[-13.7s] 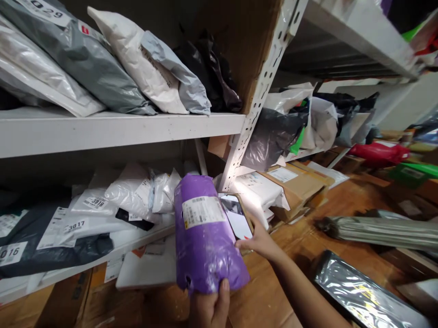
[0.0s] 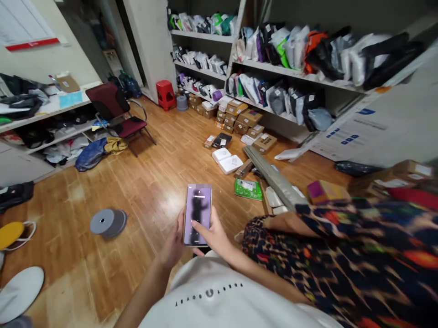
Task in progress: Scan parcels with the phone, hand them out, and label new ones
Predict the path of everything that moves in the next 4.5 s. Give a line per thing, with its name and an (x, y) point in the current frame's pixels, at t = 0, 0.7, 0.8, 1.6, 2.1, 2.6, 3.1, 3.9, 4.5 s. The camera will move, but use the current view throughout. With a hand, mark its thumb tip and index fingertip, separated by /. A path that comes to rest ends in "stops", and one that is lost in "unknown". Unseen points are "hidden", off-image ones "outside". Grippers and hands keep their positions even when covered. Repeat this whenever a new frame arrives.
smartphone: (198, 215) (168, 130) (166, 125) (156, 105) (156, 107) (155, 108) (154, 108) (154, 105) (159, 109)
left hand: (180, 216)/(188, 202) (157, 126)/(166, 130) (156, 122)/(166, 126) (150, 103)/(159, 107) (146, 111)/(159, 107) stops
right hand: (193, 220)/(199, 207) (174, 118)/(171, 119) (172, 114)/(170, 114) (160, 99)/(160, 101) (153, 109)/(158, 106) (150, 111)/(156, 106) (147, 107)/(155, 106) (149, 106)/(159, 99) (147, 105)/(153, 97)

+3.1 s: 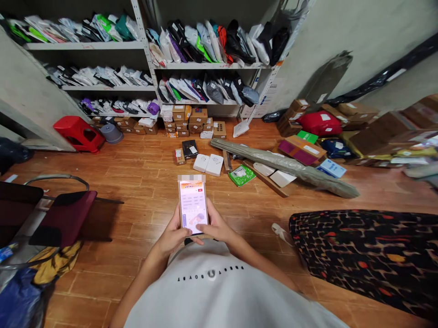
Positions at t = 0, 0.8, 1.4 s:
right hand: (195, 224)/(194, 202) (206, 222)/(209, 193) (191, 218)/(188, 193)

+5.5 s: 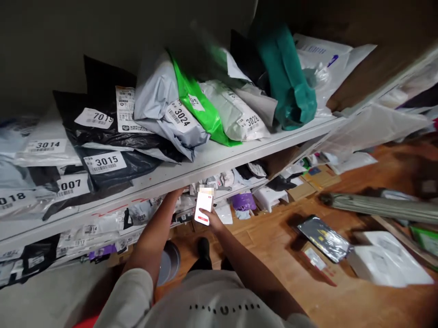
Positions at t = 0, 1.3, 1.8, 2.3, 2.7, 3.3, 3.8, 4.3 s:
smartphone: (204, 205) (201, 194) (282, 256) hidden hidden hidden hidden hidden
white padded mailer with shipping label: hidden (154, 213) (254, 269) outside hidden hidden hidden hidden
left hand: (188, 182)/(185, 178) (130, 231)/(131, 227) unknown
right hand: (199, 208)/(199, 203) (209, 185)/(196, 187) (307, 246)/(265, 243) unknown

